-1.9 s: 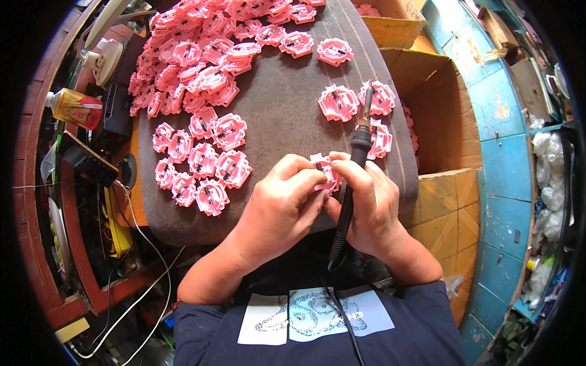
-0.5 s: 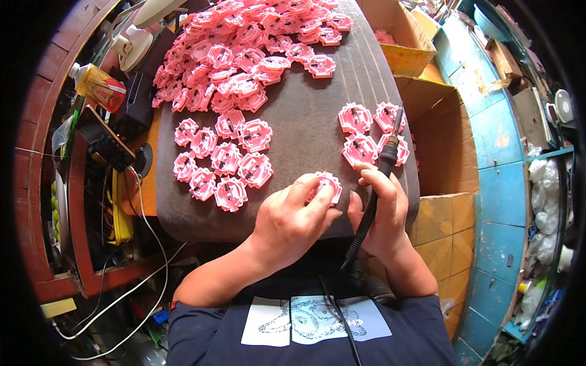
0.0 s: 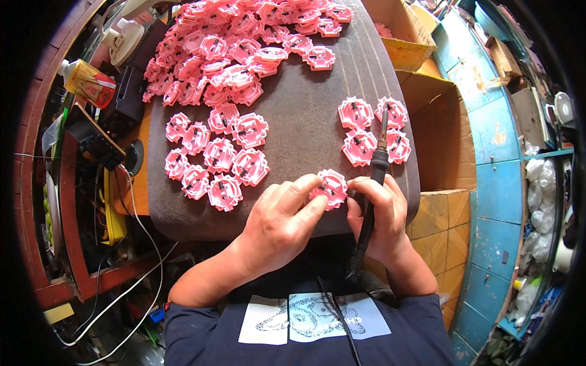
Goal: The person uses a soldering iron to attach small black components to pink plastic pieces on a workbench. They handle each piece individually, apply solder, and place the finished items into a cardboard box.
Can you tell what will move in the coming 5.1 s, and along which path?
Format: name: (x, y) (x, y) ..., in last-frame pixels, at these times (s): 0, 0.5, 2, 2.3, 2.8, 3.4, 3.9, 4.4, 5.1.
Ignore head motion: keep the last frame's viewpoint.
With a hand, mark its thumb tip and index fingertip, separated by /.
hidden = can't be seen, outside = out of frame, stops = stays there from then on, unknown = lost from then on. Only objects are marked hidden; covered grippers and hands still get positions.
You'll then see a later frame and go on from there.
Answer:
black soldering iron: (378, 167) (371, 173) (365, 188) (391, 197) (374, 241) (370, 242) (391, 224) (379, 45) (340, 29)
left hand: (314, 215)/(327, 199) (325, 211)/(327, 198) (331, 203)/(336, 192) stops
right hand: (353, 200)/(356, 184) (346, 205)/(351, 194) (334, 214)/(339, 203) (362, 253)/(380, 211) (372, 258)/(378, 248) (371, 257)/(373, 248) (375, 249)/(392, 234) (364, 85)/(366, 56) (336, 55)/(326, 37)

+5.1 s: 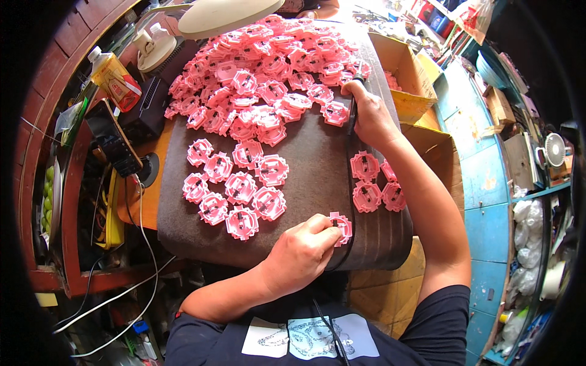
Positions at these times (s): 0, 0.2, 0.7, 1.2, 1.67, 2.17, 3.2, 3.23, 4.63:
black soldering iron: (357, 84) (361, 85) (431, 196) (404, 225) (384, 219) (376, 227) (379, 217) (379, 217) (389, 234)
pink plastic piece: (336, 228) (337, 228) (337, 229) (338, 176) stops
pink plastic piece: (335, 113) (337, 117) (381, 222) (354, 233) (338, 223) stops
right hand: (350, 107)/(344, 90) (353, 112)/(348, 94) (397, 226)/(409, 214) (365, 248)/(377, 240) (350, 248)/(359, 236) (339, 248)/(348, 239) (344, 245)/(355, 233) (344, 245)/(355, 233) (347, 254)/(363, 246)

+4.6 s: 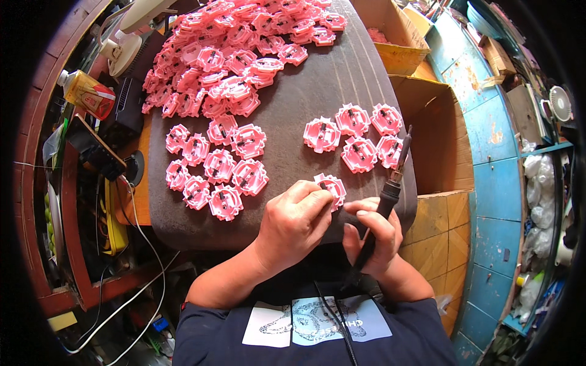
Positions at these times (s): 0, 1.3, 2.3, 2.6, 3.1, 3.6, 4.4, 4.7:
black soldering iron: (389, 197) (368, 246) (437, 151) (363, 39) (290, 36) (424, 73) (390, 202) (408, 196)
pink plastic piece: (330, 191) (328, 191) (330, 190) (330, 191) (330, 192) (330, 191) (335, 161) (336, 153)
pink plastic piece: (293, 54) (293, 54) (293, 54) (293, 54) (291, 58) (374, 101) (355, 202) (338, 193)
left hand: (328, 207)/(333, 196) (329, 206)/(330, 200) (328, 206)/(331, 198) (330, 207)/(331, 197) (335, 209)/(335, 199) (333, 206)/(334, 197) (323, 179)/(333, 159) (323, 213)/(328, 193)
right hand: (344, 224)/(358, 213) (367, 261)/(370, 251) (423, 180)/(438, 150) (355, 61)/(344, 47) (302, 63)/(289, 55) (396, 116)/(398, 98) (352, 232)/(356, 222) (354, 217)/(374, 212)

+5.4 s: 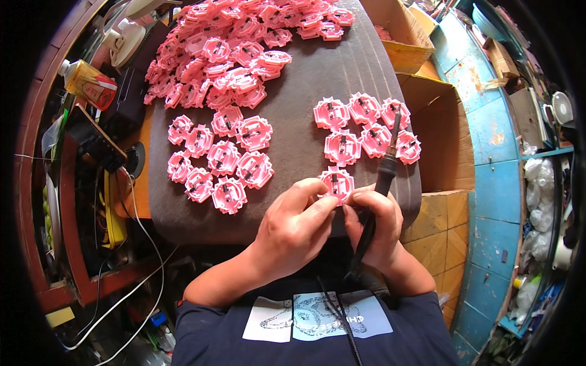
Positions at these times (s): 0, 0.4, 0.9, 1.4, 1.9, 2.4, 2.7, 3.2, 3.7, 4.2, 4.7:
black soldering iron: (385, 174) (390, 168) (390, 195) (397, 192) (382, 240) (374, 244) (374, 245) (373, 243) (396, 206) stops
left hand: (326, 215)/(338, 196) (334, 210)/(340, 196) (337, 203)/(340, 195) (335, 204)/(336, 196) stops
right hand: (347, 206)/(356, 195) (346, 204)/(359, 192) (344, 214)/(355, 213) (349, 224)/(365, 213) (373, 264)/(385, 248) (371, 261)/(374, 251) (371, 262)/(374, 253) (373, 260)/(378, 252) (373, 232)/(385, 220) (372, 224)/(379, 215) (374, 223)/(380, 216)

